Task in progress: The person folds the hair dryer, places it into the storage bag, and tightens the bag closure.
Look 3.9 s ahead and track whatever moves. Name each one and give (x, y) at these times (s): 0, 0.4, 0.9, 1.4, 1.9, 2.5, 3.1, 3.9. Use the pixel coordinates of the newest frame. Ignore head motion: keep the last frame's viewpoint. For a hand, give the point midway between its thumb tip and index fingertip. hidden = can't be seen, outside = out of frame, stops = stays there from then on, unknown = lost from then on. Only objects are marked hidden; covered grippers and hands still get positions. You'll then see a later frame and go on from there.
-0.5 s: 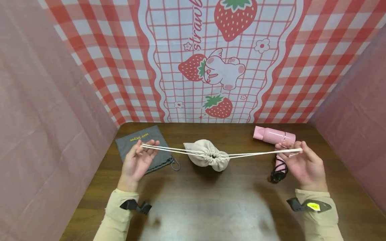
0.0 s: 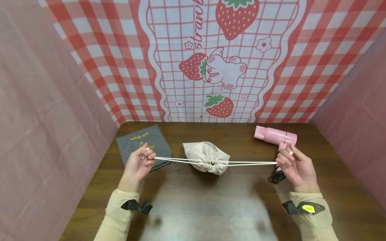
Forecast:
cream drawstring bag: (207, 157) (206, 151) (211, 150) (225, 163) (224, 153) (227, 144) stops
left hand: (148, 148) (155, 144) (174, 135) (176, 139) (172, 142) (178, 141) stops
right hand: (295, 148) (294, 152) (319, 156) (320, 164) (281, 154) (286, 145) (272, 146) (271, 149)

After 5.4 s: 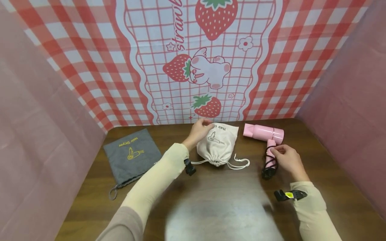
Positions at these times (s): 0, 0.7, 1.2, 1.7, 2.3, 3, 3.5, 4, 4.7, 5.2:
pink hair dryer: (268, 139) (268, 139) (269, 139) (265, 145) (264, 145) (259, 144) (243, 142) (230, 138) (215, 139) (207, 146)
left hand: (216, 123) (242, 124) (252, 133) (259, 141) (258, 141) (254, 139) (238, 142) (225, 138) (211, 140) (203, 145)
right hand: (276, 149) (276, 152) (277, 154) (275, 163) (274, 160) (272, 156) (261, 152) (249, 152) (232, 158) (227, 164)

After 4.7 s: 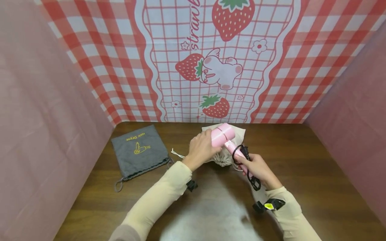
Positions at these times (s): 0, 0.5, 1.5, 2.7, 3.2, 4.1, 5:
pink hair dryer: (223, 139) (215, 146) (203, 159) (204, 161) (206, 164) (212, 162) (207, 147)
left hand: (219, 140) (211, 145) (211, 148) (208, 145) (205, 142) (207, 140) (200, 128)
right hand: (239, 160) (234, 165) (231, 174) (226, 173) (222, 165) (222, 159) (217, 142)

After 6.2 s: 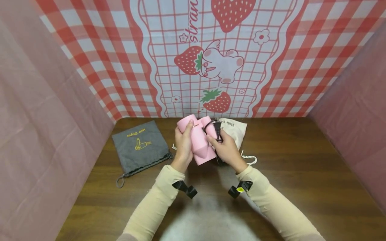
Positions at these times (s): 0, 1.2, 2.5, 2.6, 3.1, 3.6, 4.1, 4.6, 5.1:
pink hair dryer: (201, 139) (206, 143) (209, 146) (209, 146) (209, 147) (207, 150) (203, 154) (201, 159) (201, 164)
gray drawstring bag: (141, 147) (141, 147) (140, 146) (140, 146) (141, 145) (144, 148) (152, 151) (158, 152) (165, 153)
left hand: (193, 121) (183, 139) (155, 160) (155, 160) (155, 156) (162, 149) (172, 145) (181, 142) (186, 140)
right hand: (213, 135) (219, 142) (223, 144) (223, 144) (222, 145) (220, 147) (217, 151) (214, 156) (211, 160)

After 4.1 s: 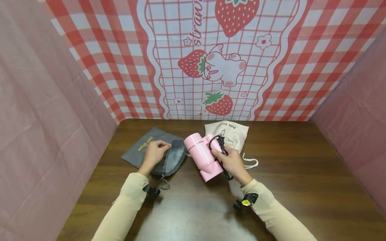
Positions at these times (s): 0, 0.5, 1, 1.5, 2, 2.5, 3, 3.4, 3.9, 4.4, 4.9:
pink hair dryer: (205, 155) (202, 161) (202, 165) (202, 167) (202, 169) (201, 171) (201, 175) (201, 175) (202, 174) (201, 174) (195, 170)
gray drawstring bag: (154, 151) (161, 152) (168, 153) (170, 153) (172, 154) (178, 151) (182, 150) (181, 150) (182, 151) (182, 151) (179, 151)
left hand: (174, 146) (183, 143) (189, 141) (193, 144) (197, 145) (204, 145) (205, 154) (201, 158) (198, 157) (197, 157) (192, 155)
right hand: (219, 153) (216, 157) (213, 162) (211, 163) (209, 164) (208, 165) (208, 166) (209, 166) (214, 170) (214, 175) (210, 168)

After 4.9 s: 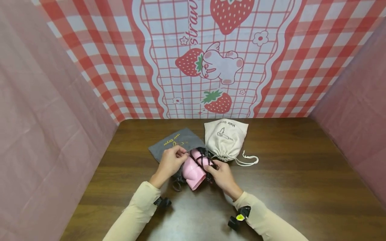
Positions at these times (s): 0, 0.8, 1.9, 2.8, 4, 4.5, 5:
pink hair dryer: (195, 169) (189, 168) (192, 168) hidden (187, 169) (184, 170) (183, 173)
left hand: (191, 154) (194, 156) (195, 158) (196, 159) (175, 171) (172, 172) (173, 175)
right hand: (209, 167) (196, 159) (208, 161) (196, 156) (210, 151) (209, 155) (207, 158)

